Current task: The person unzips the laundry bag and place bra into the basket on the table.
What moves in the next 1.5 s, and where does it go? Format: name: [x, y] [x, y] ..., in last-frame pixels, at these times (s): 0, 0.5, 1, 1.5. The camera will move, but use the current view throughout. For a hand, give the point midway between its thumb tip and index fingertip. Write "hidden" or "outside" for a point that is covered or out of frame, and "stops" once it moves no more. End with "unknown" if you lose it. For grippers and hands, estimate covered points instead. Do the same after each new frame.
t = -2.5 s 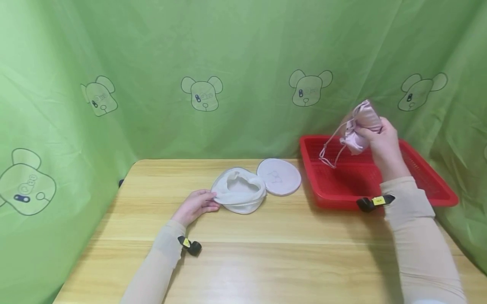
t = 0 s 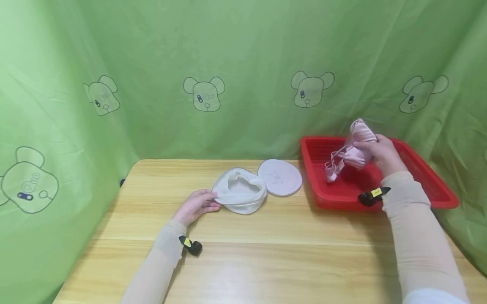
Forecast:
pink satin bra: [357, 146] [353, 148] [352, 150] [352, 159]
right hand: [365, 141] [362, 144] [360, 146] [361, 152]

